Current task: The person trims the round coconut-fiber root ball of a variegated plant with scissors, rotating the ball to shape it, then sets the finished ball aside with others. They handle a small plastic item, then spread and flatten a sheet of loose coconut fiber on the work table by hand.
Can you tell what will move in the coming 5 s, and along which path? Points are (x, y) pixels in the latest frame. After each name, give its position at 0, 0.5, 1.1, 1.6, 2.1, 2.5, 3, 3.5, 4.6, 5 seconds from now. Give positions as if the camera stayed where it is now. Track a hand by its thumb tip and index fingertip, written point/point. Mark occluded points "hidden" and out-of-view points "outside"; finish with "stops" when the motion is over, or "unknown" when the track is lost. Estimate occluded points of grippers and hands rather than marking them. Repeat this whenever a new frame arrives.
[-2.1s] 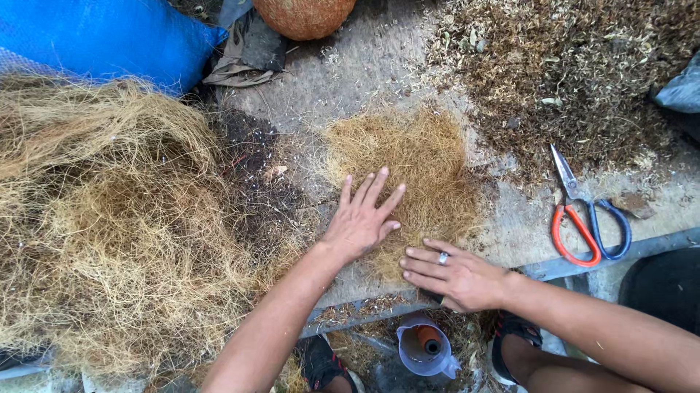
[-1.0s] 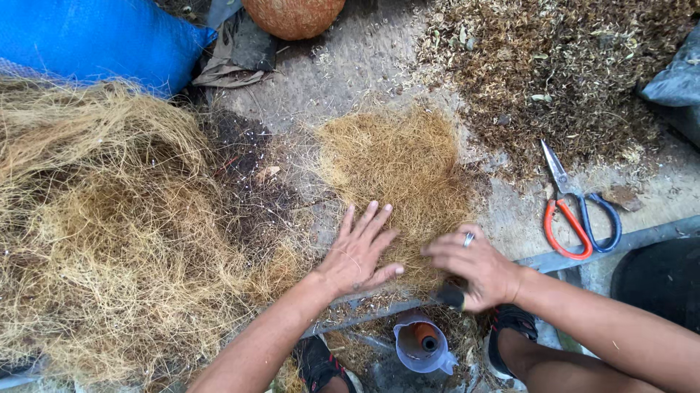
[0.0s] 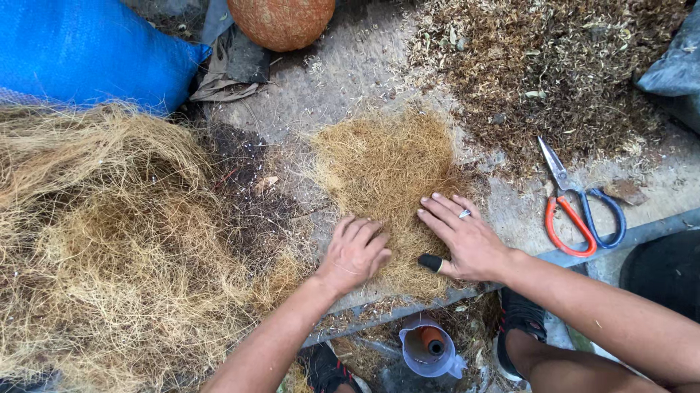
left hand: (385, 253)/(386, 234) (407, 243)/(408, 219) (407, 219)/(398, 179) (415, 241)/(404, 194) (428, 261)/(395, 187) (430, 253)/(396, 186) (386, 249)/(373, 219) (358, 224)/(361, 223) (357, 208)/(360, 198) (357, 210)/(354, 194)
right hand: (424, 259)/(419, 210) (413, 245)/(413, 178) (462, 177)/(476, 147) (439, 166)/(435, 168) (441, 191)/(436, 184) (443, 202)/(452, 186) (432, 218)/(426, 184) (402, 262)/(410, 187) (404, 259)/(401, 191) (402, 258)/(399, 200)

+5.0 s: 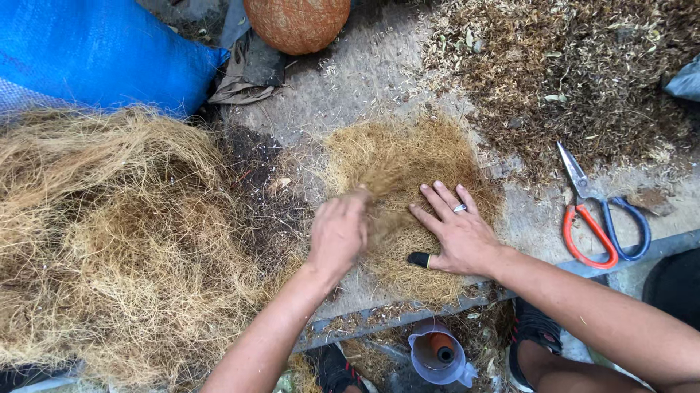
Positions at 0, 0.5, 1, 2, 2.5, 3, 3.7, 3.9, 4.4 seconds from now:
left hand: (369, 213)/(366, 196) (404, 221)/(392, 198) (399, 212)/(378, 166) (374, 181)/(348, 143) (360, 168)/(332, 137) (432, 236)/(436, 199) (418, 194)/(389, 150) (419, 194)/(385, 148) (452, 201)/(431, 151)
right hand: (414, 262)/(412, 203) (431, 207)/(416, 180) (402, 198)/(397, 153) (392, 155)/(396, 154) (404, 156)/(404, 149) (371, 154)/(375, 152) (420, 159)/(423, 139) (418, 139)/(423, 126) (446, 142)/(436, 121)

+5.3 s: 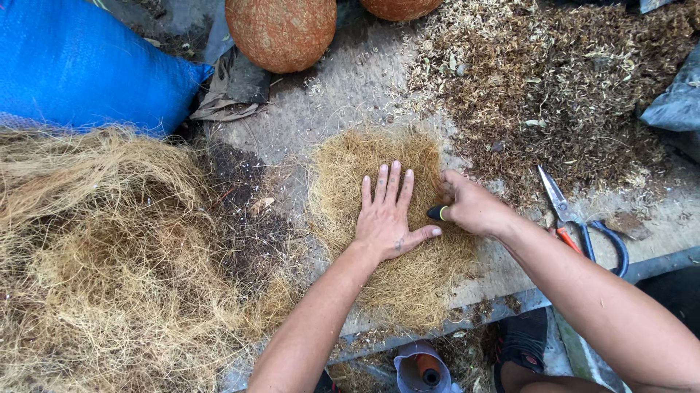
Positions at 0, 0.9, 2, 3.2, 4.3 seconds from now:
flat sheet of coconut fiber: (394, 223) (394, 224) (400, 217) (404, 215) (377, 240)
left hand: (441, 234)/(409, 171) (449, 264)/(424, 198) (378, 247)/(339, 231) (380, 258)/(363, 217) (199, 270)/(150, 260)
right hand: (436, 212)/(435, 190) (453, 216)/(450, 204) (386, 249)/(390, 194) (387, 246)/(391, 194) (325, 310)/(303, 275)

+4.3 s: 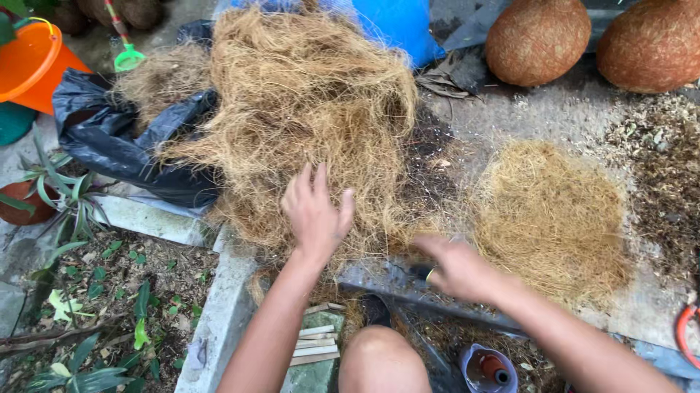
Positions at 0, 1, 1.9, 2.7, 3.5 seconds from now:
handful of loose coconut fiber: hidden hidden (363, 147) (383, 207) (500, 108)
left hand: (350, 187)/(321, 160) (367, 191)/(329, 154) (341, 182)/(331, 143) (341, 169)/(334, 140) (450, 242)/(441, 199)
right hand: (420, 275)/(413, 240) (458, 298)/(438, 259) (362, 168)/(371, 171) (391, 188)/(392, 176) (537, 98)/(533, 91)

